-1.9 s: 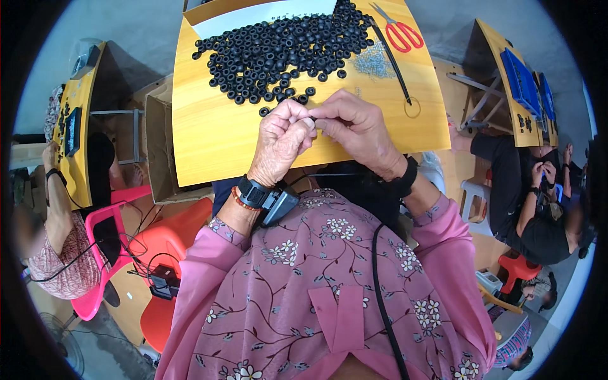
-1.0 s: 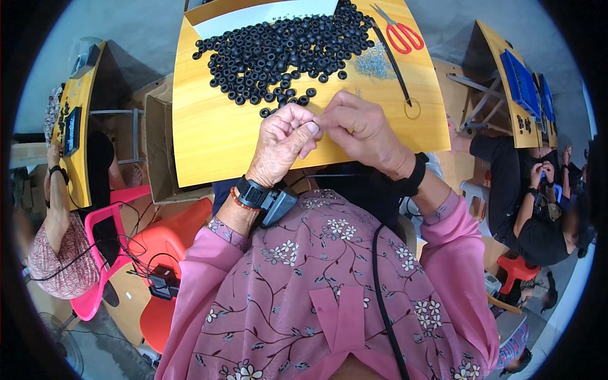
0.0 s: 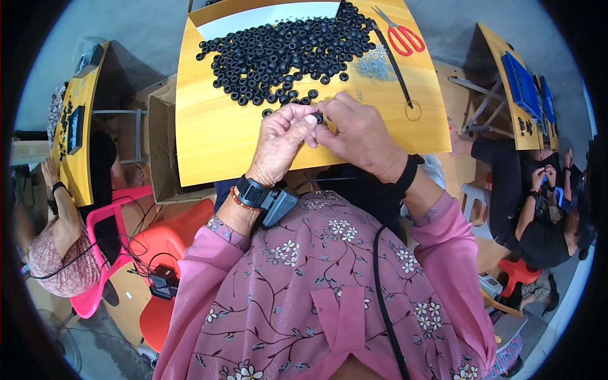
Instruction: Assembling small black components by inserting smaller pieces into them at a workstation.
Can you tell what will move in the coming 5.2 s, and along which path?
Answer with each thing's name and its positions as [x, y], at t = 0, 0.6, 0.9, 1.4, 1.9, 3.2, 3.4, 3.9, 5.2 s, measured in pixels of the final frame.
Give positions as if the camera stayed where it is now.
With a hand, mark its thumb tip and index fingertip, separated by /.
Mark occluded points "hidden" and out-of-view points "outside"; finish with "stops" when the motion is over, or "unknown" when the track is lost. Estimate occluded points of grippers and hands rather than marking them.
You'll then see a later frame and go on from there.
black round plastic shell: [318, 118] [319, 123] [316, 117] [315, 114] [317, 115] [297, 134] [168, 129] hidden hidden
left hand: [312, 115]/[316, 118] [317, 121]/[318, 126] [314, 116]/[315, 123] [311, 116]/[314, 119] [312, 115]/[317, 120] [288, 134]/[291, 132] [164, 136]/[171, 133] [149, 156]/[144, 155] [323, 143]/[320, 134]
right hand: [316, 133]/[329, 118] [322, 136]/[327, 125] [319, 129]/[327, 120] [316, 128]/[321, 116] [322, 130]/[330, 121] [336, 127]/[339, 119] [326, 84]/[322, 77] [302, 81]/[298, 75] [355, 123]/[352, 120]

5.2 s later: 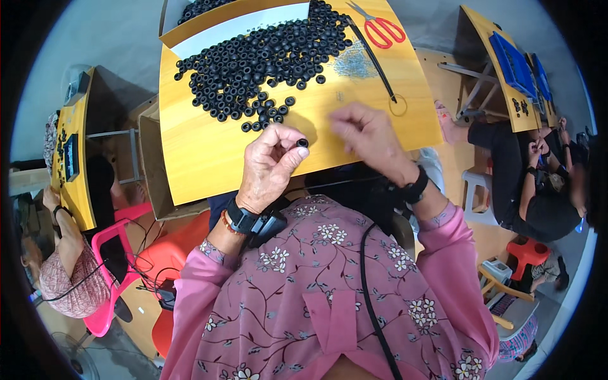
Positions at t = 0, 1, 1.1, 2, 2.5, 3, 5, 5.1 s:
left hand: [304, 150]/[300, 141] [303, 140]/[300, 133] [303, 140]/[300, 133] [300, 137]/[298, 129] [302, 138]/[298, 131] [306, 141]/[303, 132] [301, 140]/[298, 132] [299, 140]/[296, 132]
right hand: [335, 126]/[333, 122] [338, 116]/[332, 110] [324, 127]/[317, 122] [309, 129]/[305, 126] [309, 135]/[304, 133] [274, 88]/[268, 85] [329, 119]/[322, 110] [327, 122]/[320, 112]

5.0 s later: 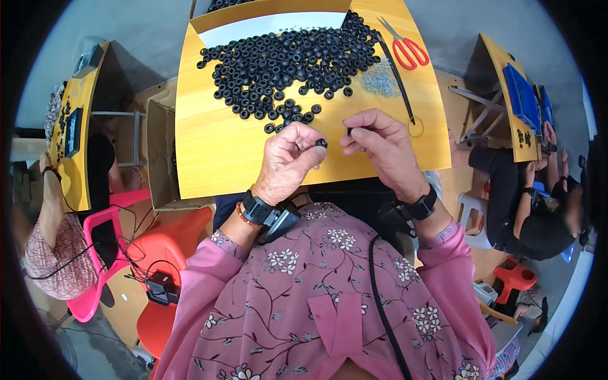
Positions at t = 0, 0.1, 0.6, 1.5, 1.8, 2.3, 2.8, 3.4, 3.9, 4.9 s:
small black plastic insert: [350, 131] [350, 133] [333, 136] [332, 138] [328, 140] hidden hidden [329, 139] hidden hidden
right hand: [356, 133]/[350, 123] [353, 136]/[347, 125] [336, 142]/[331, 129] [336, 142]/[331, 130] [337, 141]/[327, 132] [336, 144]/[322, 137] [334, 147]/[321, 131] [335, 142]/[329, 136] [337, 139]/[330, 136] [337, 147]/[337, 145]

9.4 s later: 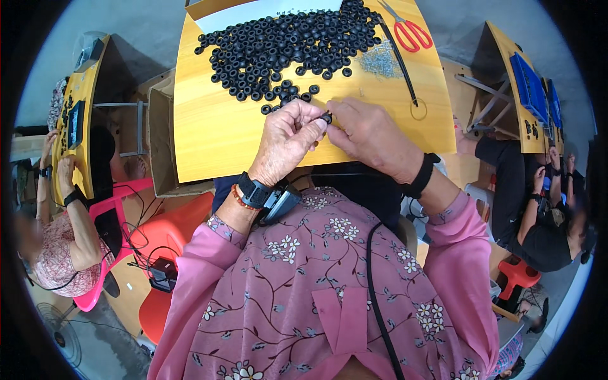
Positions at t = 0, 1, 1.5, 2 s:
right hand: [330, 130]/[339, 120] [324, 133]/[331, 124] [321, 138]/[330, 127] [324, 128]/[324, 115]

